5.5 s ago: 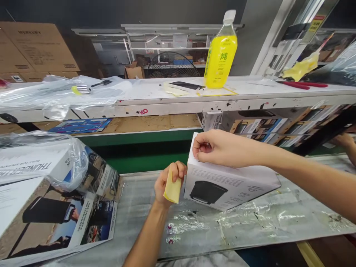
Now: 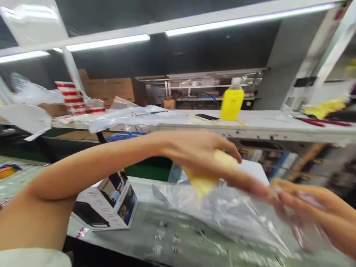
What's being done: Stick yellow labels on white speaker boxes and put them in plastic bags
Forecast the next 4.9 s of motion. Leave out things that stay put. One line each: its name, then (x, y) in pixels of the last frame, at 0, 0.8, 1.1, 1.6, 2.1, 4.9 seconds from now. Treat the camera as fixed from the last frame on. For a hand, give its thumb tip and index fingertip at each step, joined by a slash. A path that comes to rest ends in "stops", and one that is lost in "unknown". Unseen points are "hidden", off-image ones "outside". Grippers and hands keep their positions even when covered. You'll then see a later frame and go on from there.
yellow label sheet: (209, 174) (247, 220) outside (199, 227) (180, 192) (197, 236)
white speaker box: (245, 178) (245, 178) (245, 178) (245, 178) (245, 178) (210, 189)
clear plastic bag: (236, 211) (265, 225) outside outside (238, 253) (222, 181)
left hand: (240, 173)/(232, 162) (281, 237)/(262, 240) outside (219, 226)/(212, 226) (192, 184)/(185, 184) (209, 219)/(211, 214)
right hand: (281, 199)/(279, 205) outside outside (287, 244)/(286, 254) (303, 231)/(302, 232) unknown

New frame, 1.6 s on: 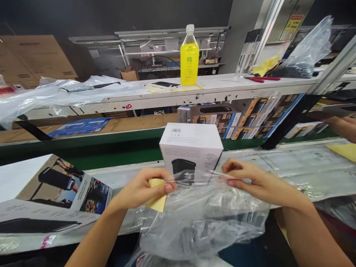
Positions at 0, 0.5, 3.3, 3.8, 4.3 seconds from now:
yellow label sheet: (157, 195) (134, 170) (171, 197) (156, 198) (141, 200)
white speaker box: (191, 154) (191, 154) (179, 157) (89, 155) (74, 151)
clear plastic bag: (200, 219) (190, 203) (187, 147) (78, 149) (75, 143)
left hand: (175, 188)/(172, 189) (146, 159)/(143, 161) (179, 181)/(182, 176) unknown
right hand: (228, 181)/(228, 187) (237, 169)/(238, 169) unknown

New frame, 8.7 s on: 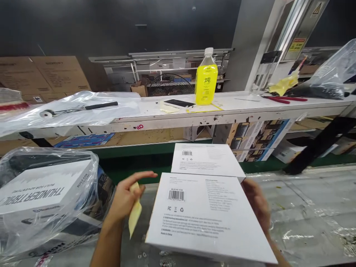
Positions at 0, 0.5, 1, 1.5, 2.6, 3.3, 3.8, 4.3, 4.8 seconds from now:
yellow label sheet: (135, 210) (196, 138) (199, 129) (196, 138) (182, 137) (153, 148) (163, 145) (168, 142) (144, 150)
left hand: (149, 185)/(154, 175) (209, 107)/(187, 130) (201, 126)/(188, 120) (194, 143)/(193, 130) (176, 142)/(172, 131) (149, 154)/(149, 154) (162, 154)/(158, 142) (169, 153)/(168, 144) (143, 158)/(132, 147)

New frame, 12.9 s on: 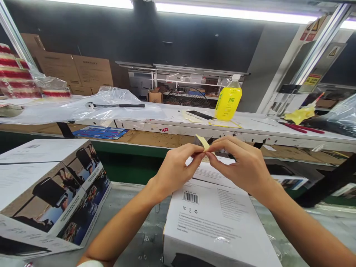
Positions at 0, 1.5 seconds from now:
yellow label sheet: (203, 144) (179, 150)
left hand: (204, 155)/(207, 155) (182, 157)/(177, 156)
right hand: (211, 151)/(209, 153) (189, 155)/(187, 156)

